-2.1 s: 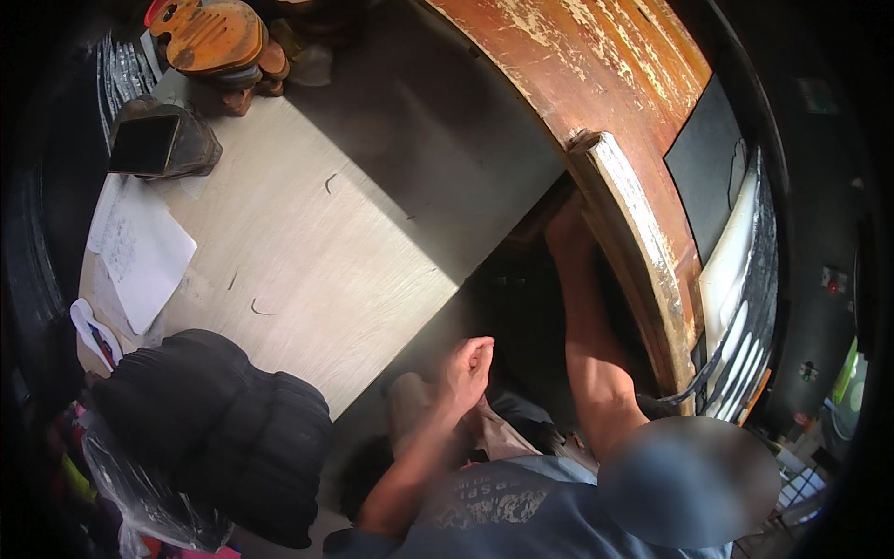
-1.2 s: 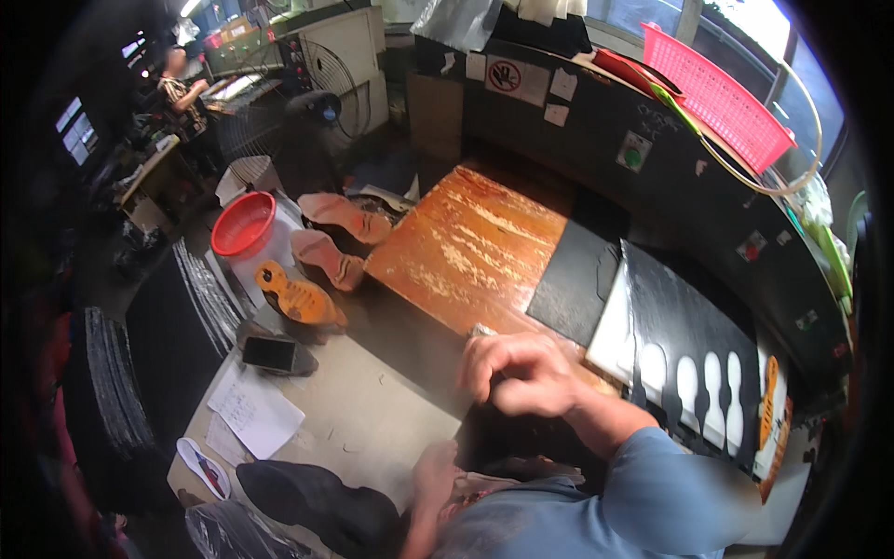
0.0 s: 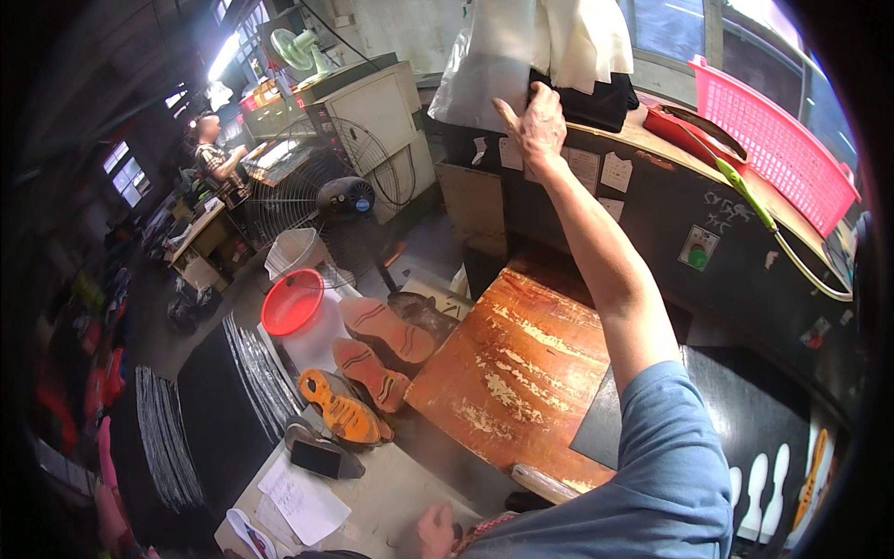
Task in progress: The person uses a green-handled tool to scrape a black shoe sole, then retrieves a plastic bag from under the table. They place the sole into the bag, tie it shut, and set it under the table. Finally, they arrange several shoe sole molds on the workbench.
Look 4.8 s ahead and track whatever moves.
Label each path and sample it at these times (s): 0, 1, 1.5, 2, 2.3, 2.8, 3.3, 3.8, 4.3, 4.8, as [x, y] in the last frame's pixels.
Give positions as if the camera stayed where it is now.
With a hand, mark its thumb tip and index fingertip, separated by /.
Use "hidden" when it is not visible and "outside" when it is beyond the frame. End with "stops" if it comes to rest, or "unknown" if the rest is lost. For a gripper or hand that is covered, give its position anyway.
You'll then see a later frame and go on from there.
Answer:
clear plastic bag: [482, 73] [508, 76] [479, 173] [384, 506] [422, 518] outside [482, 537] outside outside outside
left hand: [448, 508]/[445, 502] [455, 507]/[452, 500] [448, 499]/[448, 488] [369, 467]/[378, 449] [373, 515]/[384, 490] outside/[401, 535] [397, 556]/[412, 539] outside outside outside
right hand: [494, 106]/[523, 91] [551, 67]/[563, 79] [467, 291]/[484, 312] [459, 558]/[472, 552] outside [491, 487]/[486, 462] [658, 421]/[651, 395] outside outside outside

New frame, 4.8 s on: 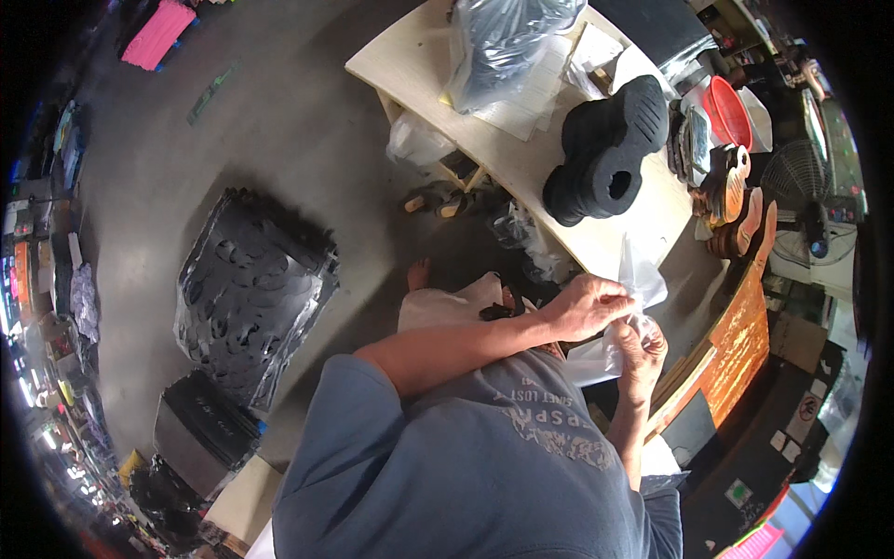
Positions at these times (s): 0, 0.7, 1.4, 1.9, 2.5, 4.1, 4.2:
clear plastic bag: [624, 310] [575, 308] [539, 281] [520, 247] [487, 263] [601, 280] [611, 272]
left hand: [631, 301]/[628, 311] [488, 278]/[478, 216] [459, 292]/[475, 278] [425, 221]/[437, 207] [396, 245]/[417, 211] [474, 296]/[519, 231] [496, 291]/[538, 224]
right hand: [622, 329]/[628, 324] [665, 330]/[667, 334] [610, 280]/[616, 262] [558, 315]/[563, 288] [583, 305]/[600, 267] [716, 272]/[717, 247] [720, 262]/[720, 234]

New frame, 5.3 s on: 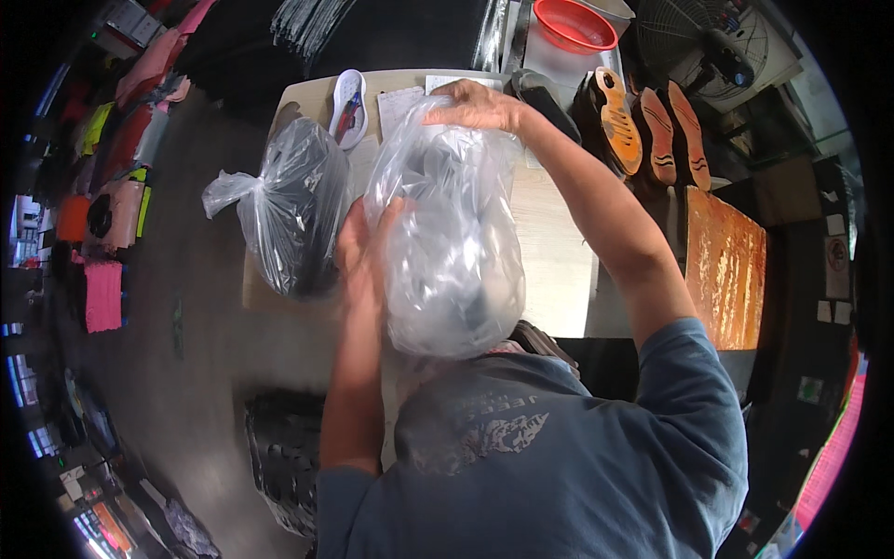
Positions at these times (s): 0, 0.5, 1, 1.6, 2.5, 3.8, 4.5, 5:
clear plastic bag: [450, 231] [451, 255] [451, 262] [449, 248] [445, 256] [446, 260] [452, 252] [456, 255]
left hand: [395, 207]/[397, 200] [401, 237]/[409, 226] [419, 316]/[419, 287] [432, 328]/[427, 310] [440, 360]/[438, 354] [431, 324]/[420, 309] [434, 346]/[431, 340] [424, 278]/[421, 273]
right hand: [418, 128]/[431, 109] [457, 161]/[448, 167] [496, 289]/[505, 246] [488, 298]/[487, 290] [479, 360]/[491, 355] [489, 348]/[492, 343] [498, 323]/[501, 321] [506, 310]/[505, 298]

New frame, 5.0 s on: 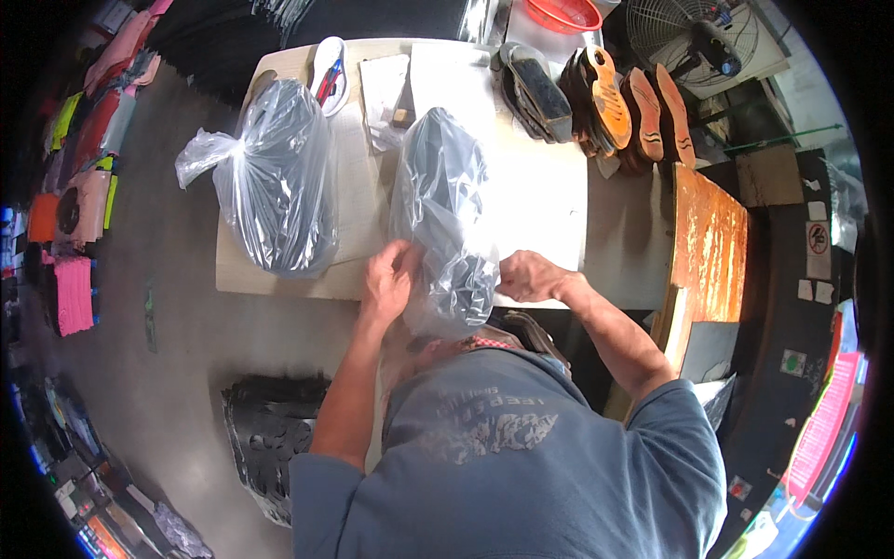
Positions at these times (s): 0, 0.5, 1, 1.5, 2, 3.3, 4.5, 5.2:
clear plastic bag: [446, 224] [449, 223] [448, 228] [448, 230] [447, 235] [446, 227] [451, 246] [449, 237]
left hand: [414, 248]/[410, 244] [397, 145]/[396, 156] [401, 130]/[397, 146] [411, 127]/[404, 150] [391, 138]/[395, 160] [472, 351]/[459, 351] [465, 372]/[454, 368] [450, 357]/[450, 348]
right hand: [497, 281]/[495, 268] [483, 160]/[479, 161] [465, 154]/[465, 164] [465, 157]/[457, 165] [470, 168]/[462, 177] [509, 312]/[510, 306] [496, 333]/[492, 332] [489, 340]/[484, 329]

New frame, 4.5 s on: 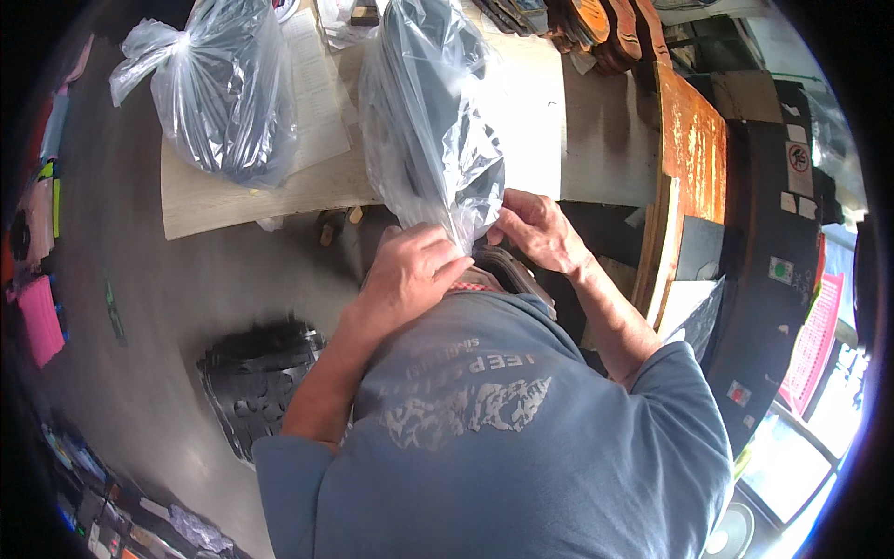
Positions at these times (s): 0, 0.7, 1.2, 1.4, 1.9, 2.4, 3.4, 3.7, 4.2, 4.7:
clear plastic bag: [433, 123] [428, 117] [433, 114] [430, 104] [427, 103] [431, 89] [421, 106] [420, 112] [426, 120] [431, 115]
left hand: [465, 266]/[452, 262] [443, 252]/[441, 243] [401, 82]/[393, 94] [391, 67]/[384, 89] [383, 60]/[377, 89] [390, 56]/[387, 90] [465, 182]/[449, 190] [448, 175]/[432, 189] [374, 87]/[371, 105] [370, 92]/[373, 112]
right hand: [494, 217]/[487, 220] [483, 230]/[475, 220] [431, 12]/[438, 15] outside/[430, 3] outside/[410, 3] outside outside outside [445, 53]/[430, 62] [450, 75]/[449, 86]

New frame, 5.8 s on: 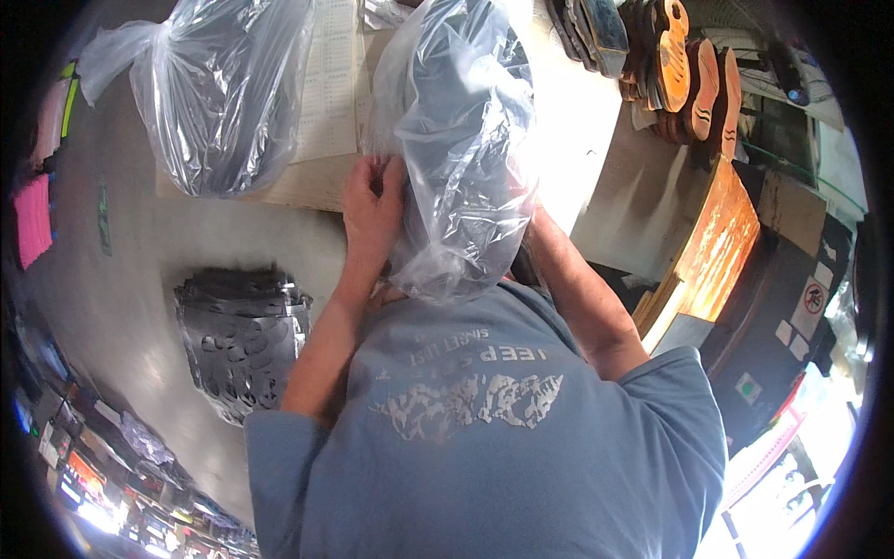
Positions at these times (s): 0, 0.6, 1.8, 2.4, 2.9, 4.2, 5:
clear plastic bag: [454, 147] [447, 142] [480, 148] [470, 148] [472, 144] [461, 141] [456, 135]
left hand: [395, 162]/[388, 165] [378, 173]/[380, 186] [381, 77]/[373, 82] [393, 63]/[379, 67] [403, 154]/[396, 171] [402, 145]/[378, 123] [388, 141]/[384, 134]
right hand: [494, 145]/[471, 143] [471, 168]/[475, 157] [492, 162]/[498, 155] [490, 169]/[496, 160] [487, 167]/[493, 158] [508, 135]/[488, 135] [472, 147]/[465, 152]

